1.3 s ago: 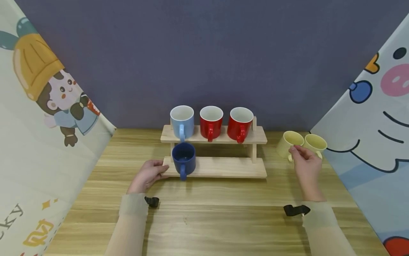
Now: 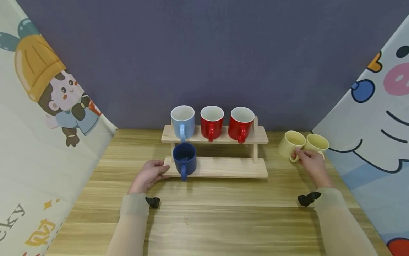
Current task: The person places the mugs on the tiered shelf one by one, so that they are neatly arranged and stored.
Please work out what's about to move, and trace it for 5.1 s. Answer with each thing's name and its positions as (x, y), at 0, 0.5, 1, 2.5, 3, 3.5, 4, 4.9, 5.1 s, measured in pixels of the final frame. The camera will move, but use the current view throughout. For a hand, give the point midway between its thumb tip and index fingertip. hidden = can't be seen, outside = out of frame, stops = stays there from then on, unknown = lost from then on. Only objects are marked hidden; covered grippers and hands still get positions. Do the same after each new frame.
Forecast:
pale yellow mug: (291, 144) (291, 144) (289, 145) (273, 155) (256, 161) (232, 163) (218, 158) (211, 158) (211, 158)
right hand: (300, 152) (297, 153) (295, 151) (279, 168) (262, 174) (236, 177) (219, 171) (209, 171) (209, 171)

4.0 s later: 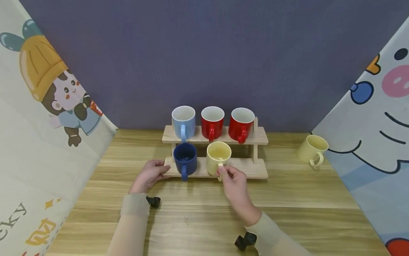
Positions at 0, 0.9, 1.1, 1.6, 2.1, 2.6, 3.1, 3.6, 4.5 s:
right hand: (220, 171) (210, 171) (209, 171) (211, 170) (234, 164) (263, 154) (300, 146) (329, 144) (323, 158)

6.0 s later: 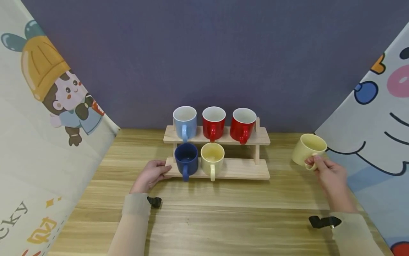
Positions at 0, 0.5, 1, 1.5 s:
pale yellow mug: (309, 150) (299, 156) (273, 160) (252, 163)
right hand: (315, 158) (305, 165) (279, 171) (258, 175)

